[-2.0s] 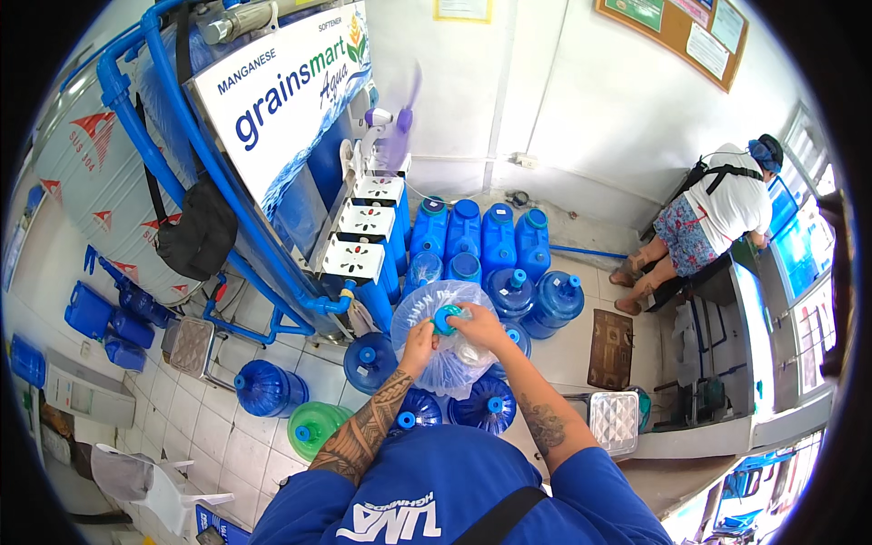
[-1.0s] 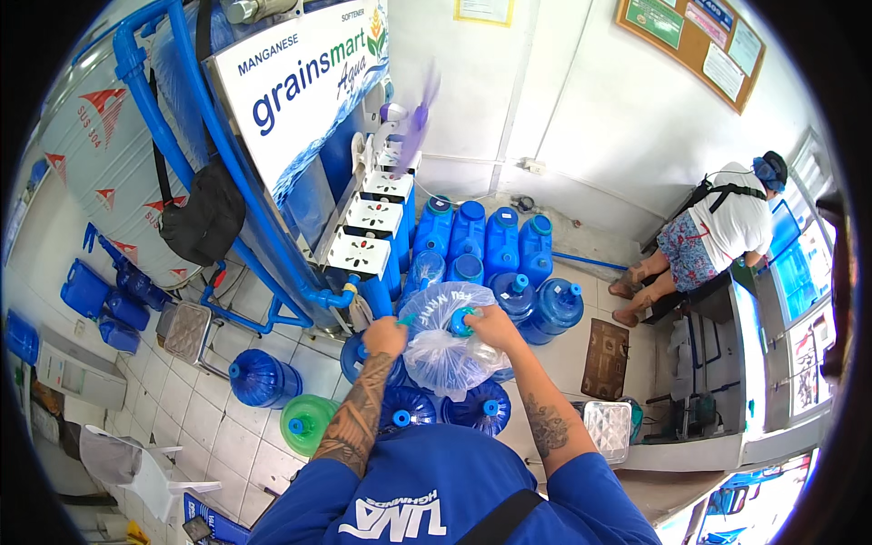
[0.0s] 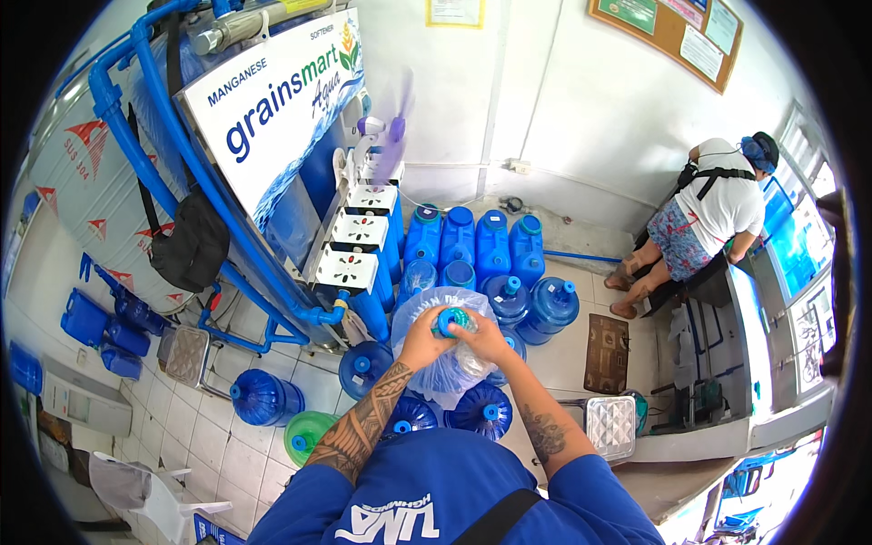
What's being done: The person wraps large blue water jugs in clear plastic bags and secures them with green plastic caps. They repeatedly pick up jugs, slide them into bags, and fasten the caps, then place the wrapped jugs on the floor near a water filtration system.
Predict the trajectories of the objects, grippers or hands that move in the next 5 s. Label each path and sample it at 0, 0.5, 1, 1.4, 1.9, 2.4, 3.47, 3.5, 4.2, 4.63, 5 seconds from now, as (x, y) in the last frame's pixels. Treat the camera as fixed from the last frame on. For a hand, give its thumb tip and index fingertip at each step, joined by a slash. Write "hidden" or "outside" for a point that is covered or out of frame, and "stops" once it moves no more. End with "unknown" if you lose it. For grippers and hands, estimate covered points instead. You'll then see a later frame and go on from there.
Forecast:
round blue water jug with white lettering: (446, 341) (442, 342) (439, 345) (436, 344) (438, 339) (441, 337) (420, 335) (420, 333) (409, 349) (398, 336) (397, 332)
large clear plastic bag: (444, 353) (442, 354) (439, 355) (436, 352) (437, 347) (441, 344) (428, 340) (429, 336) (416, 351) (399, 339) (395, 332)
green plastic neck seal: (454, 322) (460, 327) (473, 302) (478, 355) (440, 362) (446, 372) (508, 409) (507, 409) (468, 381) (432, 414) (521, 339)
left hand: (458, 339)/(448, 307) (457, 345)/(446, 311) (455, 351)/(449, 315) (449, 347)/(432, 311) (444, 327)/(428, 316) (453, 338)/(432, 308) (396, 306)/(387, 308) (381, 300)/(375, 302) (351, 327)/(345, 329) (307, 315)/(306, 314) (266, 330)/(280, 319)
right hand: (451, 327)/(454, 313) (454, 346)/(455, 318) (480, 305)/(487, 294) (478, 338)/(479, 328) (434, 349)/(437, 350) (445, 362)/(442, 358) (502, 394)/(505, 399) (499, 394)/(503, 399) (464, 361)/(463, 371) (429, 406)/(428, 393) (512, 321)/(524, 305)

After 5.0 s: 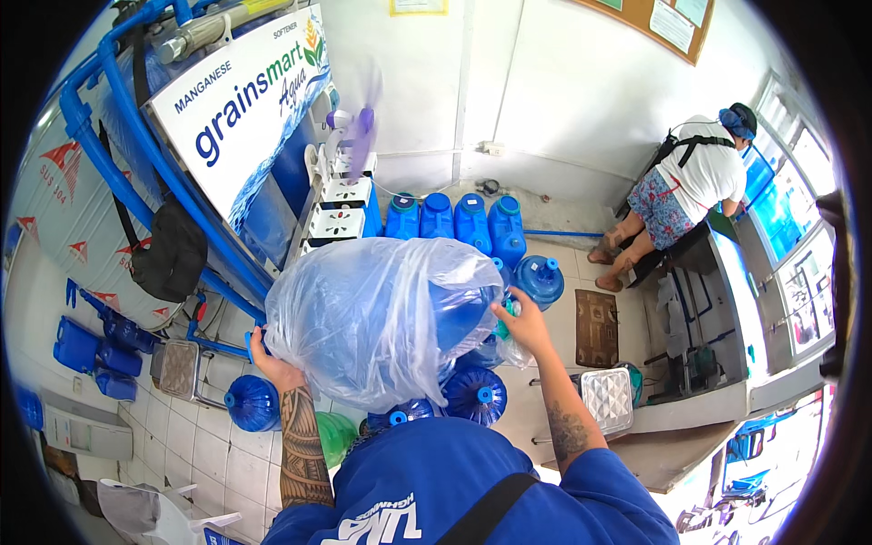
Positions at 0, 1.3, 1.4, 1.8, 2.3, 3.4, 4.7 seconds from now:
round blue water jug with white lettering: (381, 322) (384, 321) (394, 319) (434, 267) (410, 277) (422, 327) (429, 348)
large clear plastic bag: (379, 322) (547, 281) (552, 286) (475, 282) (440, 299) (443, 282) (453, 290)
green plastic neck seal: (507, 317) (696, 226) (699, 227) hidden hidden hidden hidden
left hand: (251, 332)/(264, 320) (423, 315)/(407, 302) (433, 314)/(418, 301) (458, 299)/(443, 280) (455, 302)/(446, 278) (425, 297)/(409, 274) (462, 349)/(438, 309)
right hand: (496, 300)/(507, 283) (699, 207)/(692, 202) (681, 225)/(681, 222) (478, 310)/(483, 294) (449, 315)/(453, 289) (466, 277)/(461, 261) (450, 305)/(452, 287)

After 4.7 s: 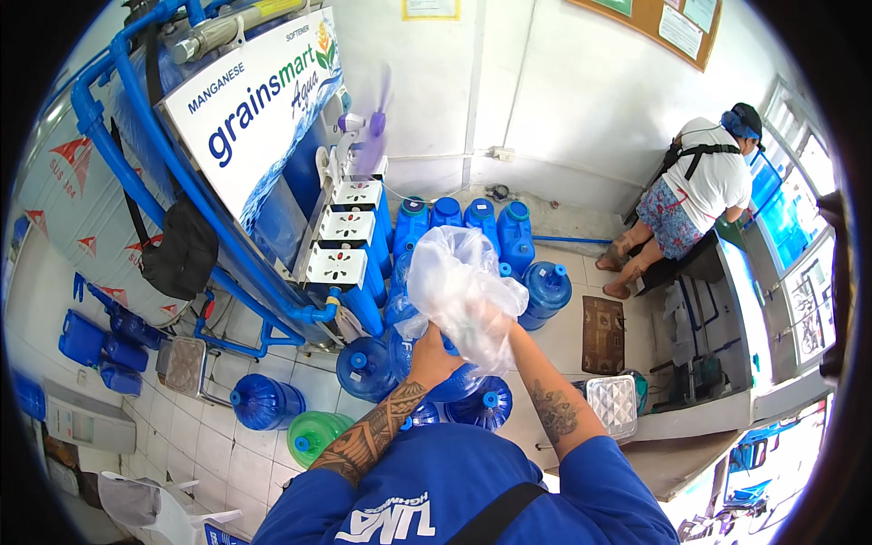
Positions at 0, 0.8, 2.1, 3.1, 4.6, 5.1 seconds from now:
round blue water jug with white lettering: (436, 352) (434, 347) (435, 351) (429, 353) (298, 385) (310, 401)
large clear plastic bag: (461, 294) (459, 294) (459, 317) (472, 322) (479, 428) (471, 449)
left hand: (469, 353)/(446, 313) (451, 339)/(446, 310) (458, 361)/(450, 309) (442, 362)/(426, 325) (283, 371)/(264, 369) (303, 389)/(284, 380)
right hand: (458, 309)/(459, 291) (460, 325)/(456, 296) (465, 334)/(457, 316) (470, 347)/(474, 325) (473, 449)/(477, 430) (458, 462)/(482, 449)

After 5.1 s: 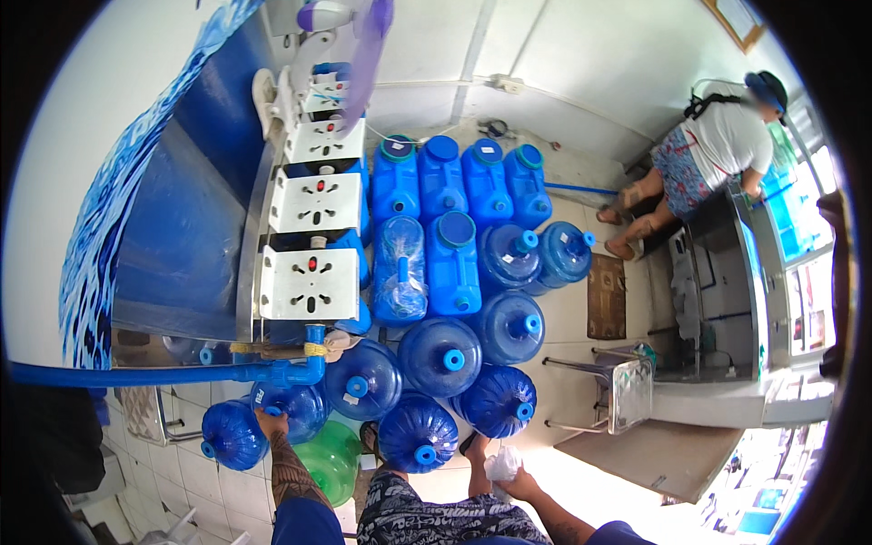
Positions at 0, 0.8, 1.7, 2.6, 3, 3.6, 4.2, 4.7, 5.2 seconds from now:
round blue water jug with white lettering: (290, 405) (314, 388) stops
large clear plastic bag: (503, 465) (527, 437) (637, 421) (638, 363) stops
rectangular blue water container: (452, 264) (452, 264) (452, 264) (452, 264) (452, 264) (452, 264) (452, 264) (451, 255) (598, 240)
wide green plastic lid seal: hidden hidden hidden hidden hidden (452, 230) (452, 230) (441, 216) (601, 200)
left hand: (284, 412)/(258, 405) (389, 498)/(380, 492) (486, 409)/(481, 402) (525, 386)/(520, 387) (544, 382)/(535, 381) (522, 317)/(515, 322) (448, 295)/(424, 277) (443, 272)/(423, 271) (612, 277)/(595, 275)
right hand: (492, 483)/(512, 459) (530, 434)/(538, 434) (640, 422)/(645, 423) (606, 396)/(604, 400) (641, 376)/(640, 377) (630, 360)/(629, 360) (600, 363)/(597, 367) (614, 338)/(612, 341) (626, 294)/(619, 295)

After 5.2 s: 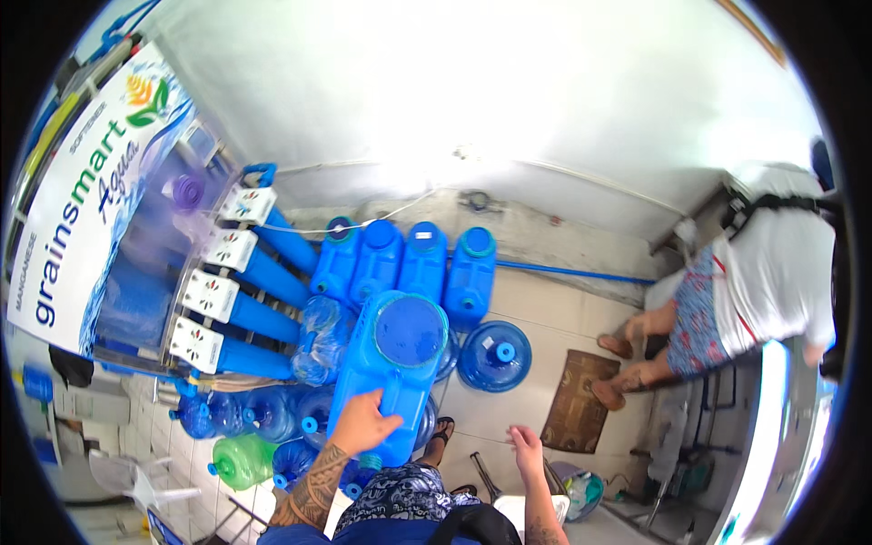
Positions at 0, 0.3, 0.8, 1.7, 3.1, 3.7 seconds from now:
rectangular blue water container: (390, 376) (487, 452) (561, 540) outside (564, 543) (539, 521)
wide green plastic lid seal: (410, 331) (536, 431) (612, 537) (610, 535) outside (583, 524)
left hand: (399, 419)/(392, 409) (471, 496)/(464, 472) outside (618, 534)/(621, 528) outside (570, 521)/(561, 516)
right hand: (512, 430)/(509, 428) (560, 473)/(576, 449) (626, 539)/(630, 528) (615, 540)/(619, 535) outside outside

